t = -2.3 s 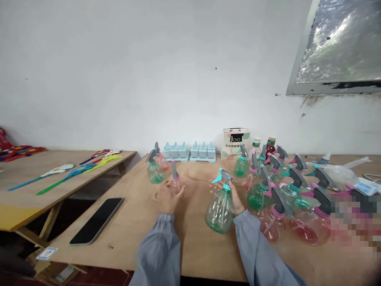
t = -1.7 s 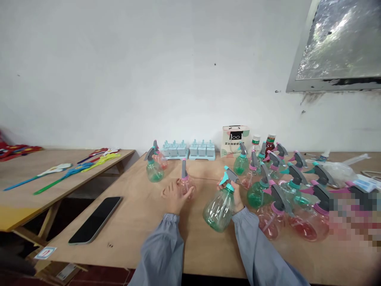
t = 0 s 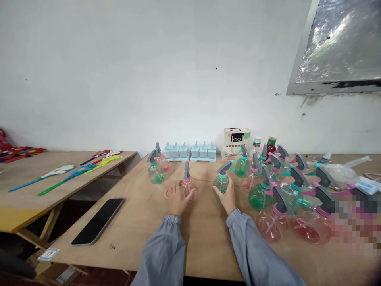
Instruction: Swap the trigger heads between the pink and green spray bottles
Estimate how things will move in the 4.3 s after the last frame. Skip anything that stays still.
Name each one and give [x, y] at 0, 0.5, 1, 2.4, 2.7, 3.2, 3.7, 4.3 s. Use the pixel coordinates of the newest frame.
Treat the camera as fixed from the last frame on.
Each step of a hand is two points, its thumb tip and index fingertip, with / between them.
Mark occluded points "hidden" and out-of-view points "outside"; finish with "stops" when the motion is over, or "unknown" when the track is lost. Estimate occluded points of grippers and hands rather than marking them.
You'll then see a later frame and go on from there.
green spray bottle: [221, 182] [224, 165] [225, 165] stops
pink spray bottle: [188, 184] [187, 184] [187, 184] [218, 203] [225, 206] [219, 206] stops
green spray bottle: [157, 171] [157, 171] [157, 171] hidden [180, 180] [190, 186] stops
right hand: [215, 185]/[228, 175] [218, 170]/[232, 167] [220, 171]/[232, 168] [218, 185]/[217, 180] [230, 180]/[221, 175] [226, 182]/[219, 177] stops

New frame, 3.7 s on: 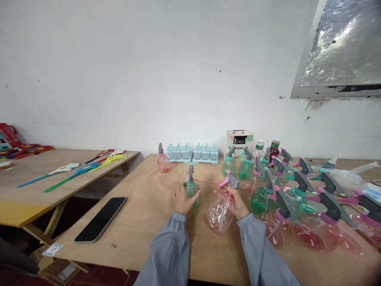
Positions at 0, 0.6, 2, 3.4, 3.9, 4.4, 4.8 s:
pink spray bottle: [221, 209] [219, 208] [235, 188] [232, 173] stops
green spray bottle: [192, 188] [192, 188] [192, 188] [220, 207] [220, 206] [220, 210] [222, 212]
pink spray bottle: [164, 161] [164, 161] [164, 161] [164, 161] [172, 173] [180, 185] [197, 191]
left hand: [196, 191]/[187, 184] [197, 191]/[187, 184] [197, 191]/[187, 183] [189, 179]/[182, 168] unknown
right hand: [226, 186]/[222, 182] [227, 185]/[223, 181] [229, 182]/[242, 173] [215, 190]/[224, 175] [214, 192]/[219, 180] [226, 183]/[217, 182] [228, 184]/[217, 183]

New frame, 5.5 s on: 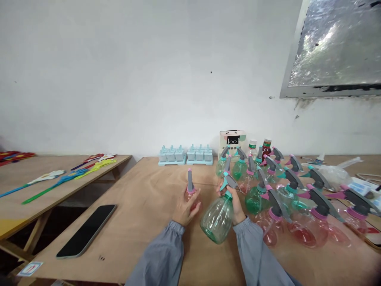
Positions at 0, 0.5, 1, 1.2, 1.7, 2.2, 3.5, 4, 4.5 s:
green spray bottle: [218, 215] [214, 217] [212, 216] [211, 215] [215, 213] [233, 207] [228, 206] stops
pink spray bottle: [191, 195] [191, 196] [191, 195] [192, 195] [191, 195] [191, 196] [200, 212] stops
left hand: [197, 202]/[199, 190] [197, 203]/[198, 191] [197, 203]/[199, 191] [197, 203]/[199, 191] [197, 204]/[199, 192] [199, 203]/[182, 183] [204, 189]/[203, 187] [202, 186]/[201, 188] [199, 183]/[198, 186]
right hand: [226, 186]/[220, 188] [219, 189]/[215, 191] [218, 190]/[215, 189] [217, 190]/[216, 190] [217, 192]/[217, 189] [224, 193]/[231, 183] [227, 196]/[227, 196] stops

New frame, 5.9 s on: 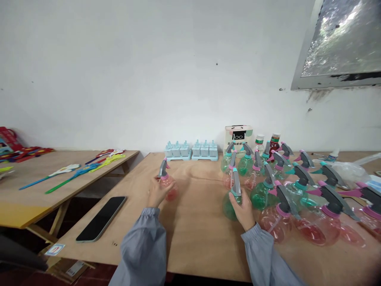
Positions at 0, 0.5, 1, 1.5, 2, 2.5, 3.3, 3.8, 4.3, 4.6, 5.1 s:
pink spray bottle: [230, 175] [230, 175] [230, 175] [230, 175] [232, 176] [231, 186] [230, 189] stops
green spray bottle: [233, 202] [227, 199] [221, 202] [214, 207] [207, 211] [205, 213] [204, 209] [204, 213] [203, 207] [165, 190] [155, 173]
pink spray bottle: [167, 184] [165, 177] [163, 168] [160, 159] stops
right hand: [230, 193]/[232, 191] [221, 210]/[232, 188] [217, 217]/[225, 197] [210, 223]/[219, 202] [224, 180]/[238, 174] [225, 196]/[238, 184] [226, 197]/[237, 185] [225, 196]/[237, 185] [224, 196]/[236, 185] stops

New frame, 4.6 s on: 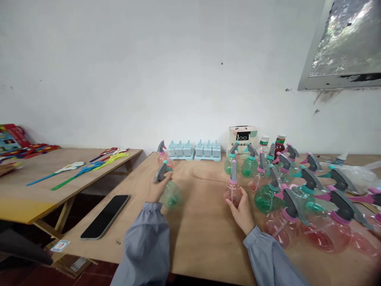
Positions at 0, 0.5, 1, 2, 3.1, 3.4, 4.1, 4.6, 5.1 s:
green spray bottle: [230, 162] [230, 162] [230, 162] [230, 162] [231, 184] [237, 193] stops
pink spray bottle: [233, 190] [231, 189] [231, 190] [206, 201] [211, 209] [211, 216] [208, 217] [206, 216] [202, 214]
green spray bottle: [168, 190] [158, 173] [157, 172] stops
left hand: [173, 172]/[170, 170] [160, 159]/[157, 160] unknown
right hand: [228, 198]/[239, 186] [227, 198]/[237, 187] [227, 199]/[238, 187] [227, 177]/[237, 173] [224, 192]/[240, 184] [227, 201]/[243, 191] stops

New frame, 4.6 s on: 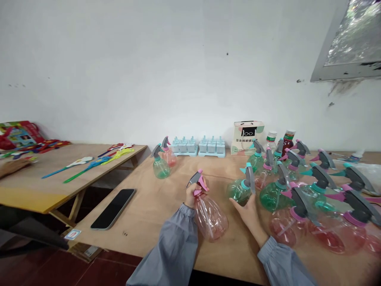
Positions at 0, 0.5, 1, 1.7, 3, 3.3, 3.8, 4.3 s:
green spray bottle: [242, 189] [242, 188] [240, 189] [240, 189] [219, 207] [219, 210] [215, 211] [218, 210]
pink spray bottle: [210, 213] [206, 211] [146, 187] [150, 178] stops
pink spray bottle: [289, 223] [289, 223] [289, 223] [289, 223] hidden [267, 218] [246, 192] [246, 192]
left hand: [202, 187]/[204, 187] [202, 185]/[205, 182] [148, 169]/[146, 167] [145, 165]/[123, 161] [218, 184]/[217, 181] [219, 186]/[220, 183] [217, 185]/[220, 182] [217, 185]/[220, 179]

